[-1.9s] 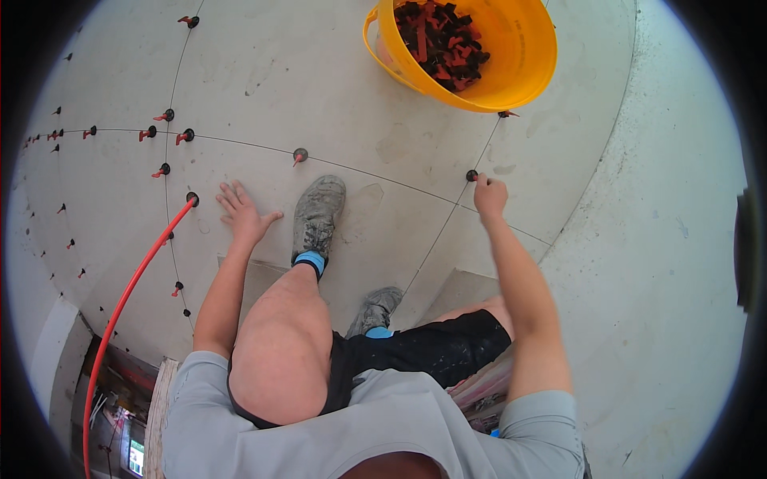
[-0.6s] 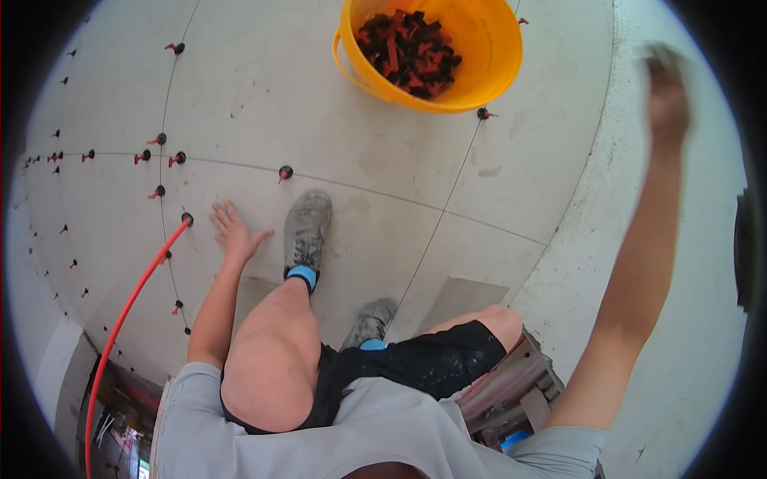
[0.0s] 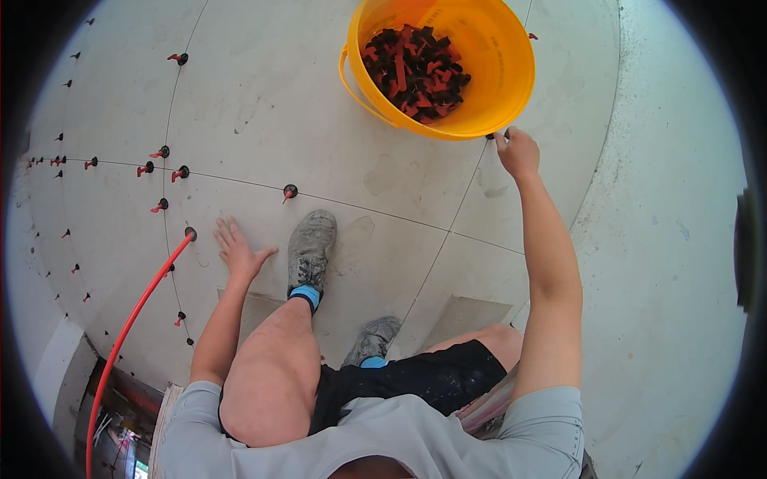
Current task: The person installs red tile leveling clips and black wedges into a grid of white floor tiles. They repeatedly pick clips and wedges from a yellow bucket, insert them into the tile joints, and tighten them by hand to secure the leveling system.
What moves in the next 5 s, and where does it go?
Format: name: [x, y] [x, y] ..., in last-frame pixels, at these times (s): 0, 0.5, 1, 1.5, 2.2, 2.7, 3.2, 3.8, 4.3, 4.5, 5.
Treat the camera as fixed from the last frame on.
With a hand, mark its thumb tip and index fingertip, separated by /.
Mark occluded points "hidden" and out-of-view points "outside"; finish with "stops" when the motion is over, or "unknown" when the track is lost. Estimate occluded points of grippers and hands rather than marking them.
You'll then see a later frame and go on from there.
red and black tile leveler: [493, 135] [493, 139] hidden hidden [486, 147] [504, 157] [616, 38] hidden hidden hidden hidden
left hand: [272, 252]/[227, 217] [268, 222]/[227, 197] [323, 49]/[310, 22] [319, 57]/[311, 30] [296, 66]/[294, 39] [301, 66]/[301, 39] [304, 65]/[302, 39] unknown
right hand: [498, 134]/[508, 141] [505, 133]/[505, 143] [501, 146]/[505, 149] [490, 148]/[484, 157] [490, 153]/[483, 155] [510, 159]/[507, 172] [586, 51]/[574, 54] [487, 157]/[490, 157] stops

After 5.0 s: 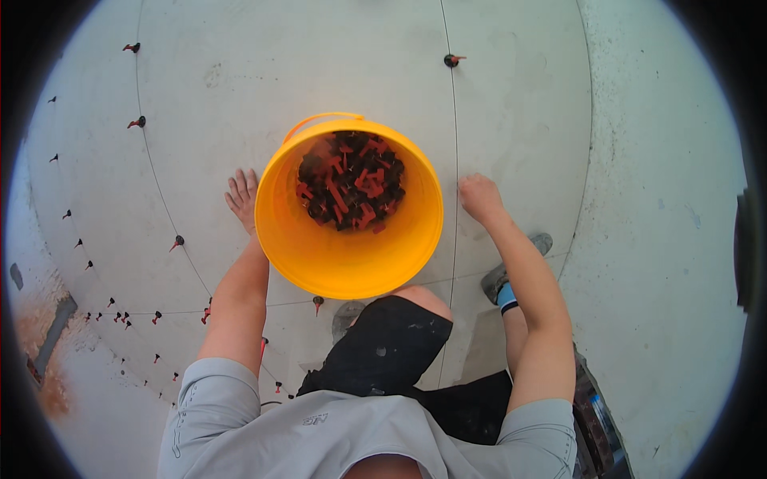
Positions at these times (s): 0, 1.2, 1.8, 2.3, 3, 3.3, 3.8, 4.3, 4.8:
red and black tile leveler: [452, 60] [450, 61] [337, 237] hidden hidden hidden hidden hidden hidden
left hand: [268, 186]/[249, 169] [277, 194]/[255, 172] [282, 191]/[260, 170] [283, 178]/[260, 159] [323, 301]/[339, 313] [320, 296]/[335, 307] [323, 295]/[336, 300] [331, 280]/[333, 284] [335, 289]/[334, 292]
right hand: [460, 188]/[465, 186] [464, 54]/[469, 66] [435, 163]/[439, 138] [453, 134]/[450, 126] [322, 294]/[341, 287] [328, 289]/[335, 282] [332, 279]/[327, 277] [385, 255]/[376, 246] [393, 254]/[386, 247]

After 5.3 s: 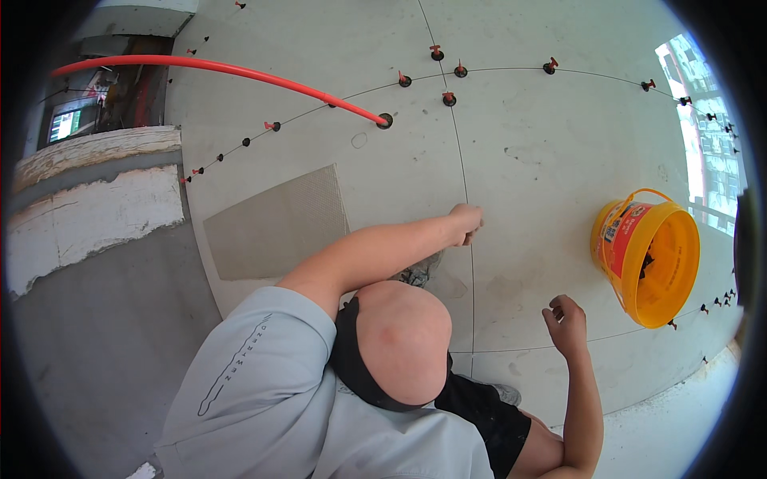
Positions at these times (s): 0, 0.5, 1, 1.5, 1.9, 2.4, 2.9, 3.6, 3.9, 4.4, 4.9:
yellow plastic bucket: [647, 259] [647, 259] [647, 259] [648, 259] [647, 262] [657, 251] [705, 140] outside stops
red and black tile leveler: [470, 230] [471, 226] [544, 284] hidden hidden hidden hidden hidden hidden hidden hidden
left hand: [479, 211]/[480, 223] [475, 215]/[473, 218] [545, 294]/[514, 304] [451, 89]/[451, 104] [452, 99]/[442, 104] [451, 107]/[441, 112] [458, 114]/[450, 121] [357, 241]/[370, 257] [403, 174]/[426, 194] [560, 91]/[546, 95] [562, 88]/[553, 93]
right hand: [547, 313]/[554, 308] [545, 311]/[553, 306] [553, 290]/[559, 270] [673, 288]/[687, 291] [673, 308]/[676, 316] [676, 310]/[676, 300] unknown

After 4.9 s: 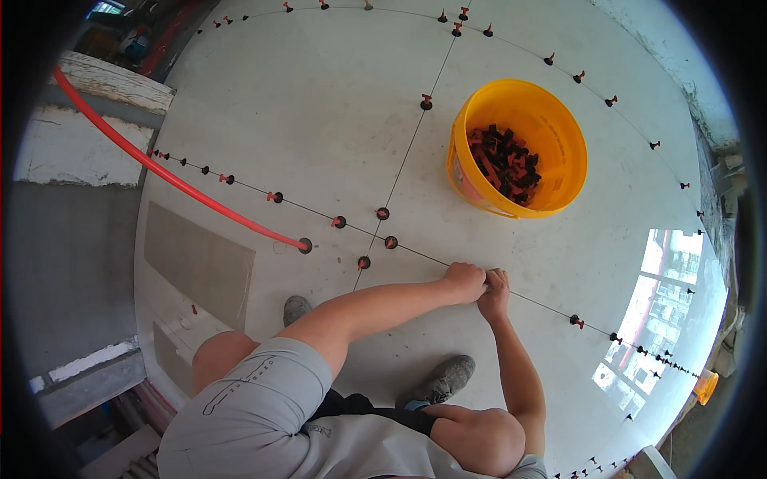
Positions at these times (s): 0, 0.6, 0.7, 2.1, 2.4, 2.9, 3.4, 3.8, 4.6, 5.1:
red and black tile leveler: [487, 280] [477, 275] [476, 276] [477, 277] [476, 277] [479, 277] [485, 274] [536, 139] hidden hidden
left hand: [484, 289]/[474, 286] [471, 290]/[456, 279] [463, 288]/[448, 278] [462, 297]/[454, 291] [437, 294]/[453, 267] [429, 312]/[455, 270] [410, 300]/[428, 262] [399, 295]/[411, 258] [397, 252]/[391, 247] [398, 255]/[390, 251]
right hand: [482, 285]/[482, 279] [480, 290]/[482, 279] [479, 288]/[483, 279] [483, 288]/[486, 278] [485, 282]/[491, 286] [489, 289]/[493, 292] [497, 295]/[499, 294] [554, 151]/[567, 154] [402, 250]/[406, 240] [403, 246]/[401, 241]

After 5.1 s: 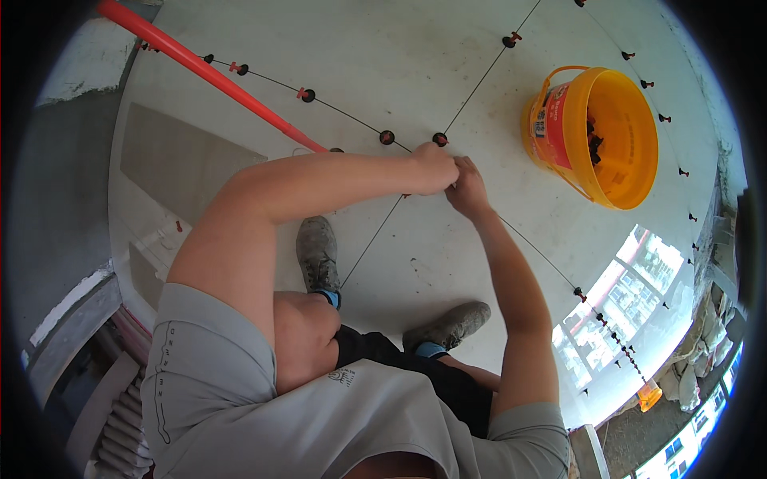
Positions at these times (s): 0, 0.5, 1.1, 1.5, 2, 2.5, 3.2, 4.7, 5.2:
left hand: [441, 187]/[432, 181] [431, 169]/[418, 155] [431, 168]/[420, 147] [435, 167]/[419, 150] [457, 151]/[443, 162] [446, 155]/[439, 153] [421, 127]/[410, 128] [385, 148]/[377, 145] [382, 148]/[375, 145]
right hand: [445, 178]/[445, 173] [453, 180]/[451, 177] [458, 179]/[459, 180] [454, 179]/[457, 170] [452, 151]/[445, 139] [451, 150]/[449, 143] [444, 148]/[449, 145] [395, 150]/[400, 143] [394, 149]/[396, 144]

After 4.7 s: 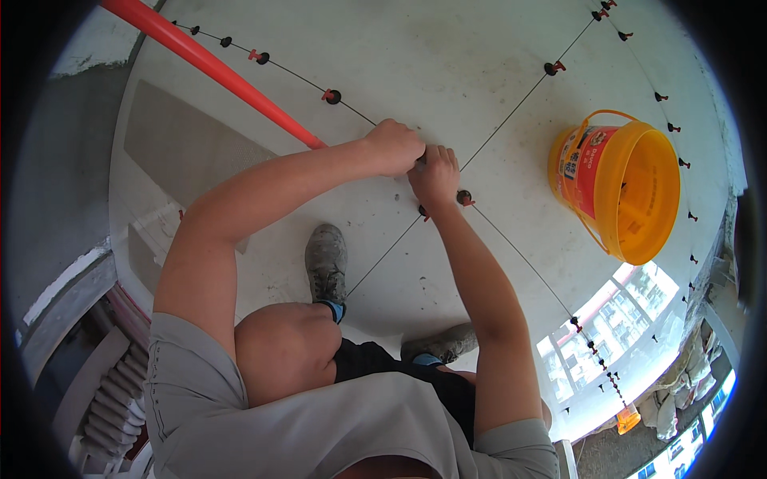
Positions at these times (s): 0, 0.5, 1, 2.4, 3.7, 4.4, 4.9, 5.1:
left hand: [406, 163]/[398, 158] [403, 163]/[396, 159] [400, 161]/[400, 157] [407, 204]/[410, 150] [410, 206]/[415, 152] stops
right hand: [415, 165]/[422, 158] [415, 164]/[418, 160] [417, 158]/[416, 154] [425, 166]/[440, 169] [429, 145]/[451, 154] [425, 160]/[433, 171] stops

